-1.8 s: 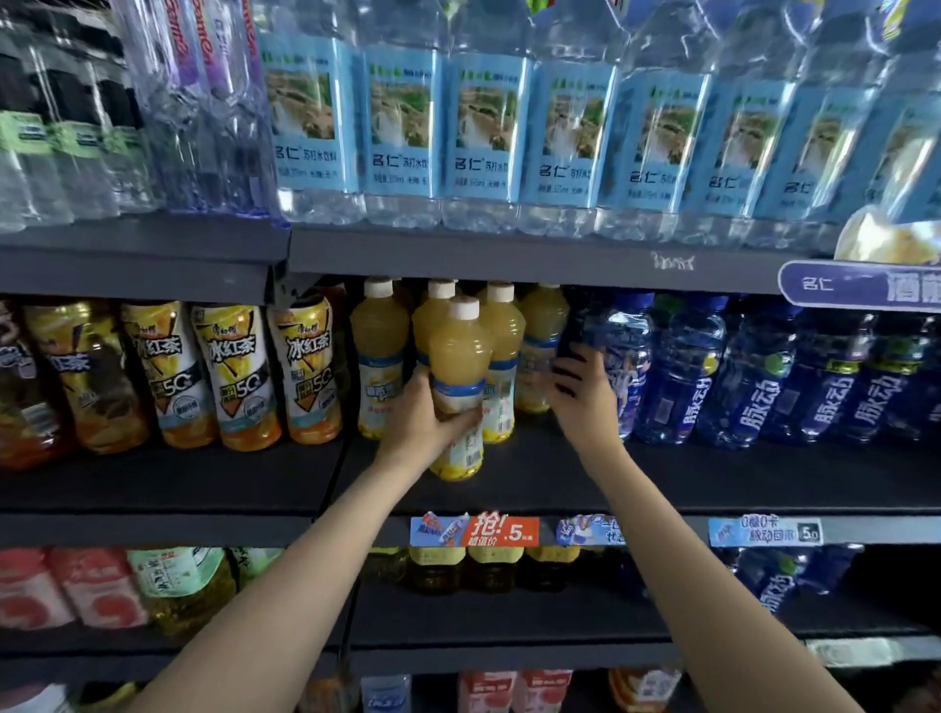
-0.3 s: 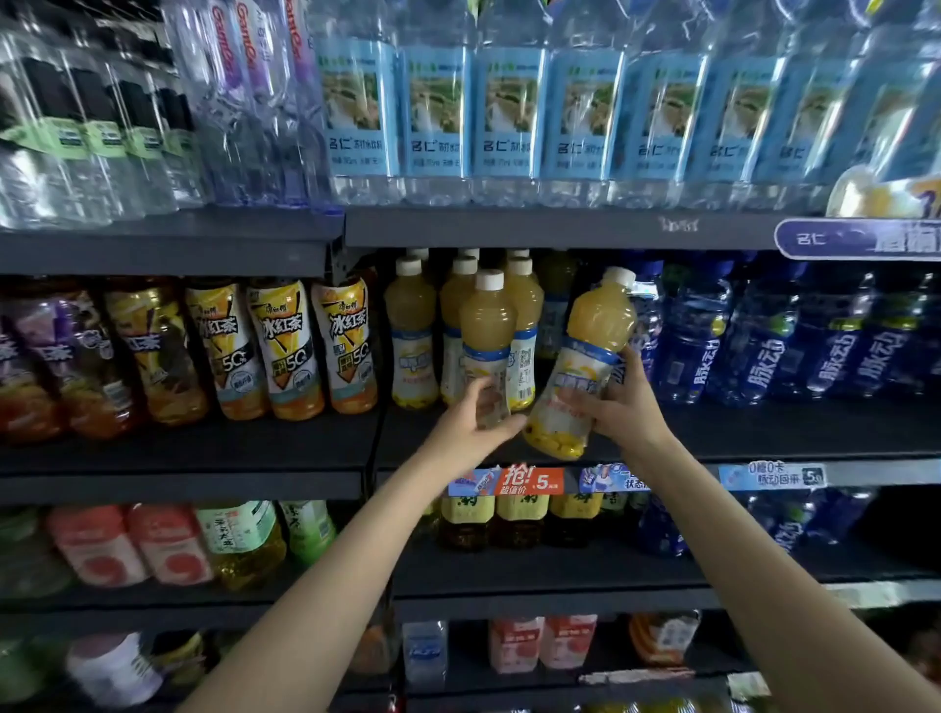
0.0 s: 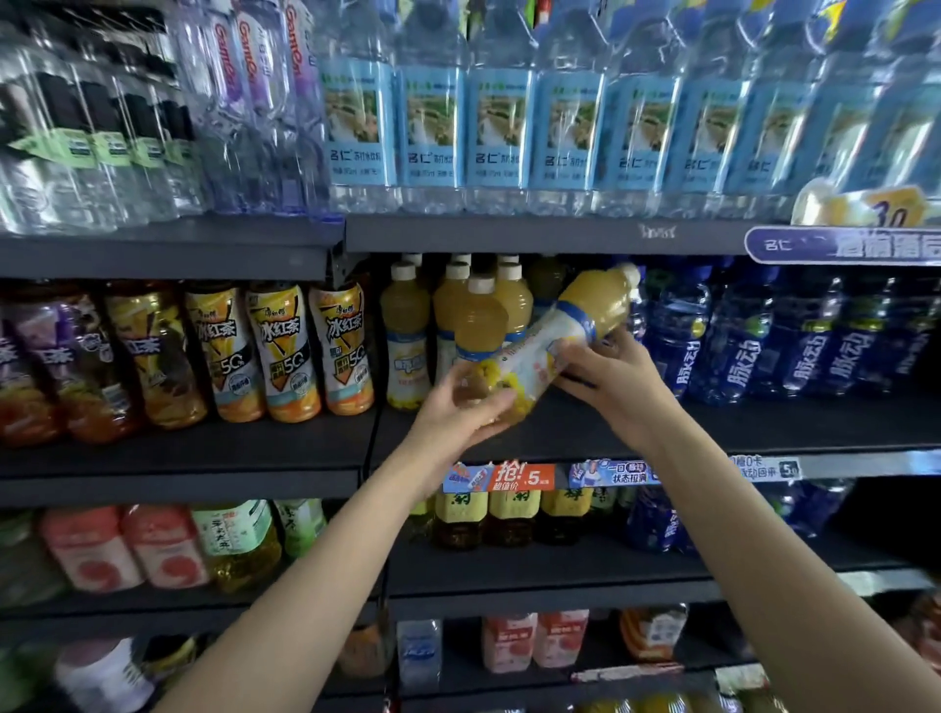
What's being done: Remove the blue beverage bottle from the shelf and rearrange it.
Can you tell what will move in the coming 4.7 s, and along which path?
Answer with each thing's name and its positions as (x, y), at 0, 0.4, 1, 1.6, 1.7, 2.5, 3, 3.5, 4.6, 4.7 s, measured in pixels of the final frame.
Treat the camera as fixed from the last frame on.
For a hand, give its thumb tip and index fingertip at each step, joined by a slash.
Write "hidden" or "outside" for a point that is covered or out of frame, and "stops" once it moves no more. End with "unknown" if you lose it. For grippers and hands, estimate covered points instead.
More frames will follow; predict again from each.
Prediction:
yellow drink bottle with white cap: (479, 335) (479, 335) (479, 335) (479, 335) (479, 335) (480, 349) (436, 349) (440, 339) (419, 341) (419, 341)
yellow drink bottle with white cap: (559, 341) (546, 364) (531, 365) (525, 381) (524, 360) (534, 354) (486, 337) stops
yellow drink bottle with white cap: (547, 285) (547, 285) (547, 285) (547, 285) (547, 285) (547, 285) (547, 285) (544, 302) (551, 368) (543, 369)
left hand: (519, 387)/(499, 365) (517, 410)/(528, 328) (511, 413)/(515, 400) (538, 431)/(529, 380) (541, 405)/(515, 360) (500, 356)/(460, 326) (454, 361)/(402, 332) (455, 364)/(412, 348) (491, 404)/(474, 377) (494, 404)/(488, 396)
right hand: (553, 345)/(562, 328) (559, 336)/(548, 358) (532, 358)/(545, 318) (497, 406)/(559, 307) (505, 390)/(567, 300) (513, 368)/(547, 327) (500, 336)/(522, 323) (529, 321)/(554, 315) (525, 371)/(563, 351) (524, 363)/(558, 342)

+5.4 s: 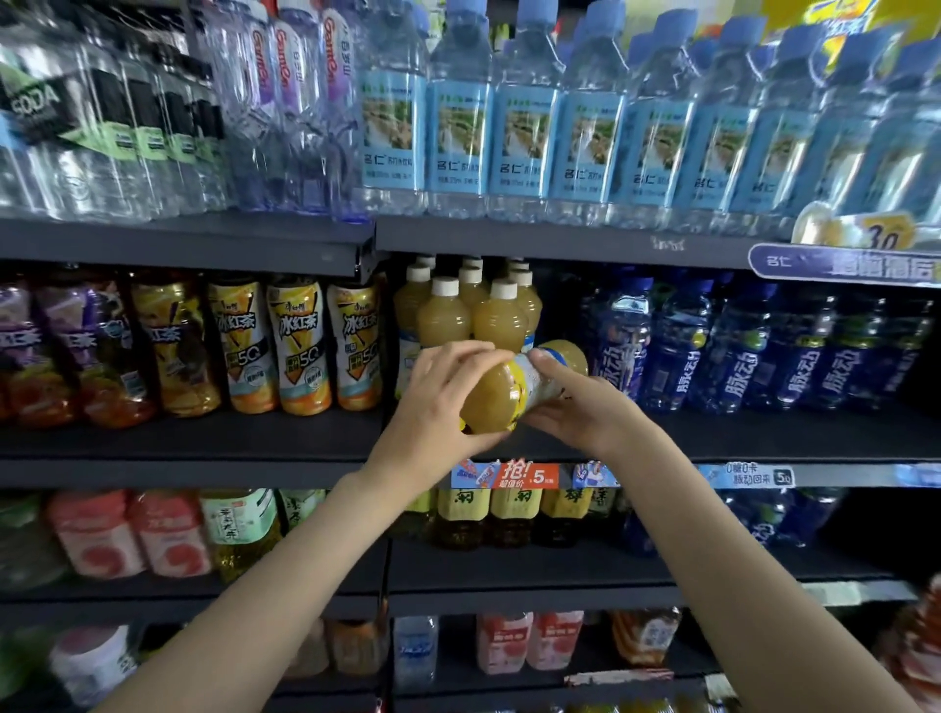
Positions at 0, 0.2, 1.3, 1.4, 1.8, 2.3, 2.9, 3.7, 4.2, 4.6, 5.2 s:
yellow drink bottle with white cap: (443, 326) (443, 326) (443, 326) (443, 326) (450, 344) (453, 340) (455, 344) (457, 351) (564, 348) (580, 339) (578, 340)
yellow drink bottle with white cap: (500, 320) (500, 320) (500, 320) (500, 320) (500, 320) (500, 320) (505, 348) (559, 328) (558, 302) stops
yellow drink bottle with white cap: (525, 382) (530, 380) (561, 371) (570, 367) (573, 355) (555, 331) (556, 316) hidden hidden hidden hidden
yellow drink bottle with white cap: (526, 306) (526, 306) (526, 306) (526, 306) (526, 306) (526, 306) (526, 306) (526, 306) (526, 306) (526, 306) (538, 329)
left hand: (509, 431)/(508, 347) (512, 425)/(500, 360) (534, 425)/(507, 385) (506, 400)/(487, 366) (463, 371)/(423, 342) (459, 376)/(426, 353) (461, 375)/(427, 353) (460, 399)/(431, 351) (565, 389)/(534, 352) (579, 376)/(550, 339) (484, 401)/(472, 367)
right hand: (525, 355)/(520, 374) (530, 364)/(553, 356) (535, 372)/(600, 324) (548, 372)/(614, 314) (558, 359)/(609, 314) (561, 370)/(566, 363) (485, 399)/(505, 368) (554, 380)/(577, 349) (607, 394)/(651, 352) (611, 394)/(652, 350) (505, 361)/(533, 325)

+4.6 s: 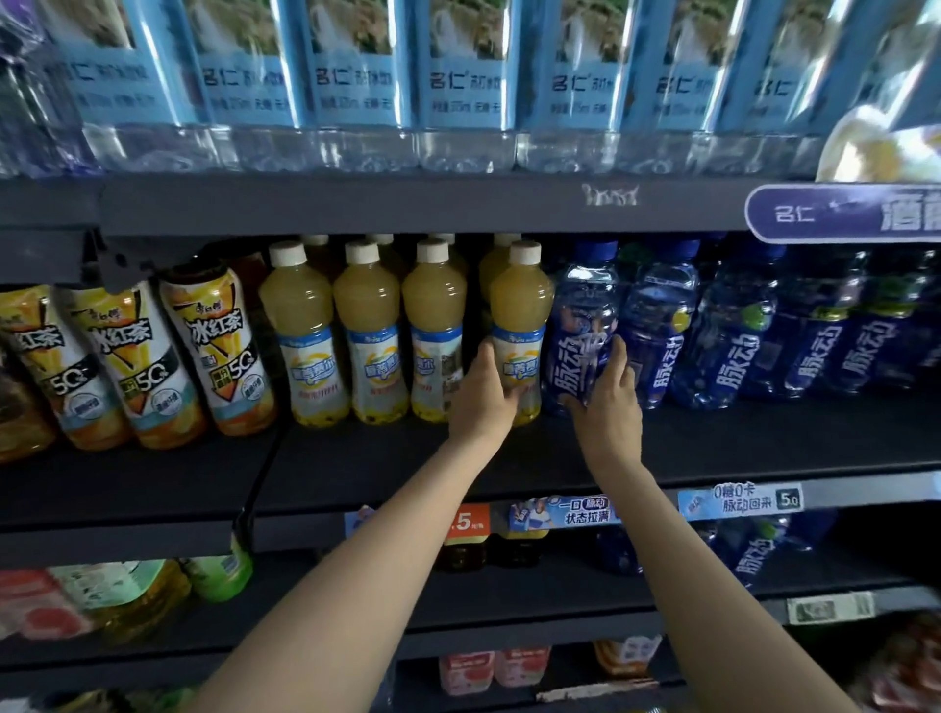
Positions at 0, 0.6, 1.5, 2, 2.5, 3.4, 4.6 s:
yellow drink bottle with white cap: (435, 332) (435, 333) (287, 460) (96, 515) (195, 448) (295, 372) (303, 361)
yellow drink bottle with torn label: hidden (434, 282) (434, 282) (434, 282) (434, 282) (434, 282) (414, 352)
left hand: (524, 377)/(488, 328) (394, 422)/(376, 377) (297, 498)/(260, 390) (169, 574)/(126, 437) (221, 558)/(249, 483) (329, 409)/(303, 375) (319, 417)/(353, 422)
right hand: (570, 395)/(621, 336) (422, 365)/(462, 314) (339, 392)/(366, 398) (219, 401)/(263, 425) (231, 459)/(289, 376) (393, 373)/(422, 346) (380, 383)/(401, 346)

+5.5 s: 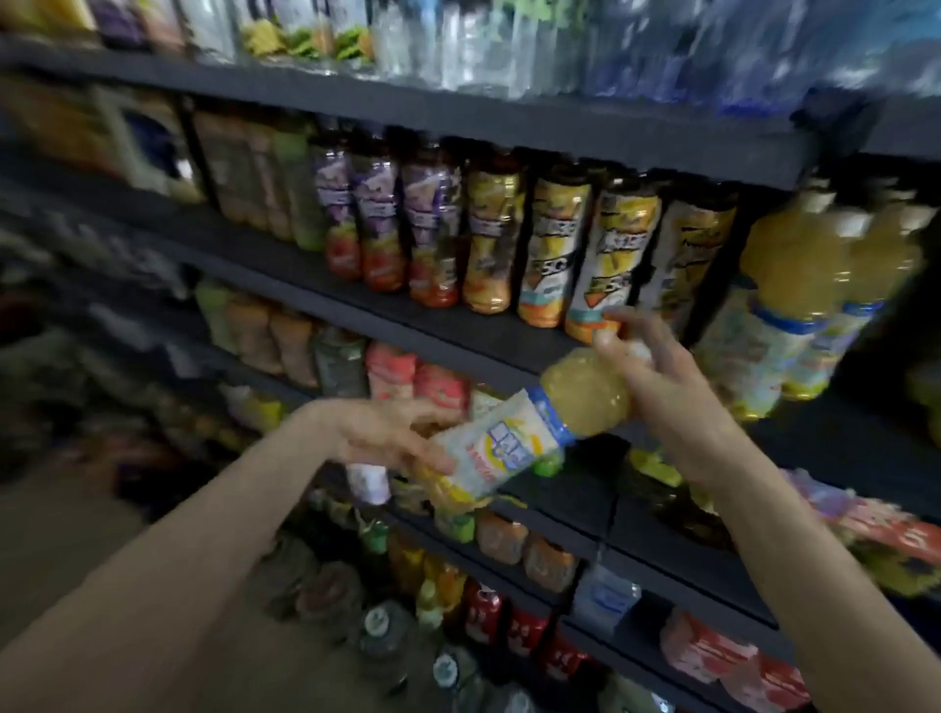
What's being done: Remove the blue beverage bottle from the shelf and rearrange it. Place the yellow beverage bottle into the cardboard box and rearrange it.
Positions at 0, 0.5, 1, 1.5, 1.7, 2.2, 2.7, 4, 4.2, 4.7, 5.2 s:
yellow drink bottle with torn label: (532, 423) outside outside outside outside outside outside hidden hidden hidden hidden
left hand: (455, 483)/(487, 443) outside outside outside outside outside outside (80, 287)/(106, 263) (199, 310)/(232, 283) (646, 330)/(661, 293) (826, 350)/(767, 297)
right hand: (584, 335)/(583, 326) (3, 328)/(32, 337) outside outside outside outside outside (67, 364)/(115, 379) (197, 432)/(254, 439) (836, 475)/outside (828, 352)/(909, 324)

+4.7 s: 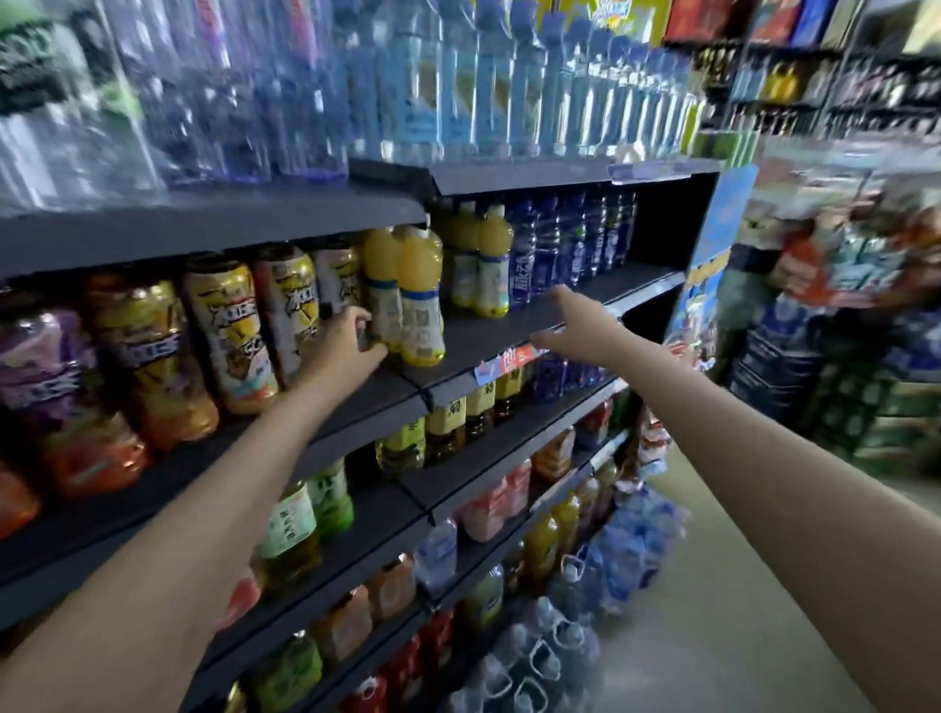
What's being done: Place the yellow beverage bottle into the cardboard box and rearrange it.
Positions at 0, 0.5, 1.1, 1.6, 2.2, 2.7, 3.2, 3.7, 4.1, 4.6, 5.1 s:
yellow drink bottle with white cap: (421, 294) (418, 294) (417, 295) (423, 291) (423, 287) (426, 288) (462, 271) stops
yellow drink bottle with white cap: hidden (428, 249) (428, 249) (428, 249) (420, 255) (444, 262) (506, 277) (521, 270) (517, 257) (532, 265) (514, 268)
left hand: (385, 341)/(365, 315) (446, 299)/(395, 289) (436, 306)/(393, 298) (438, 304)/(398, 301) (434, 307)/(402, 297) (439, 305)/(398, 302) (493, 302)/(477, 298) (517, 309)/(476, 292) (536, 284)/(477, 261) (535, 308)/(504, 299) (502, 336)/(459, 297)
right hand: (527, 337)/(547, 305) (440, 302)/(446, 271) (429, 315)/(426, 294) (428, 293)/(423, 284) (417, 271)/(428, 262) (441, 297)/(451, 289) (497, 280)/(494, 265) (506, 259)/(493, 276) (515, 236)/(488, 264) (513, 283)/(499, 264) (493, 287)/(491, 271)

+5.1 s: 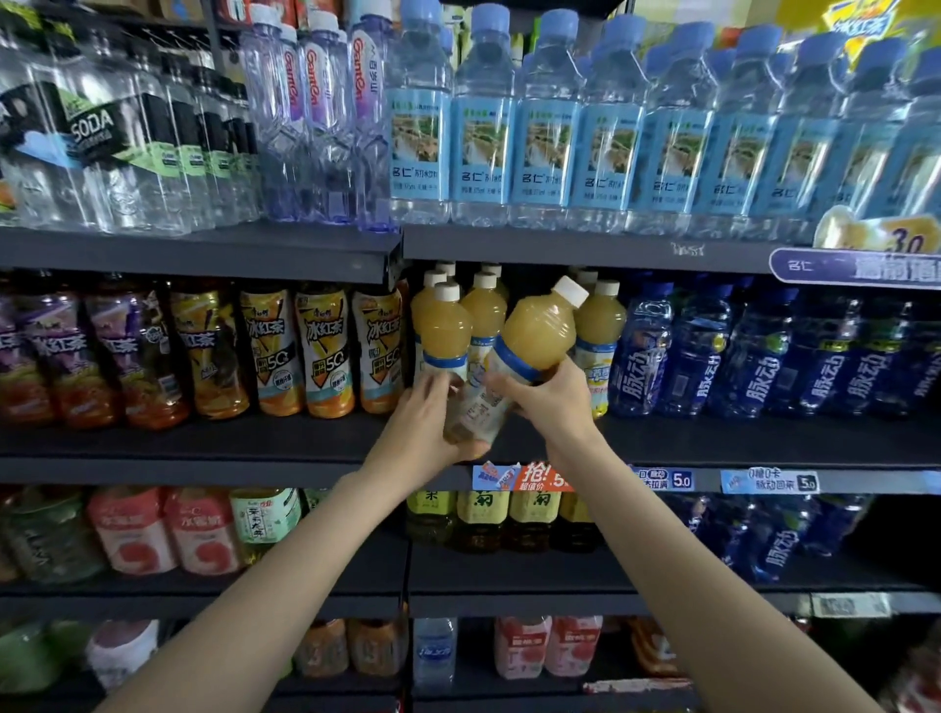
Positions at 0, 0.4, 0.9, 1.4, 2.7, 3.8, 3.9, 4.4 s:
yellow drink bottle with white cap: (445, 347) (446, 359) (447, 359) (472, 358) (536, 335) (534, 314) stops
yellow drink bottle with white cap: (518, 362) (536, 362) (530, 336) (529, 324) hidden hidden hidden hidden
yellow drink bottle with white cap: (484, 318) (484, 318) (484, 318) (484, 318) (497, 338) (488, 381) (487, 379) (485, 390)
left hand: (487, 441)/(456, 375) (450, 396)/(420, 367) (458, 388)/(431, 374) (483, 389)/(458, 373) (502, 391)/(475, 375) (489, 416)/(478, 336) (482, 407)/(454, 337) (455, 449)/(442, 379)
right hand: (481, 377)/(516, 357) (520, 377)/(550, 352) (528, 373)/(541, 366) (489, 409)/(497, 377) (541, 374)/(552, 367) (503, 354)/(493, 386) (505, 357)/(500, 386) (491, 373)/(489, 384)

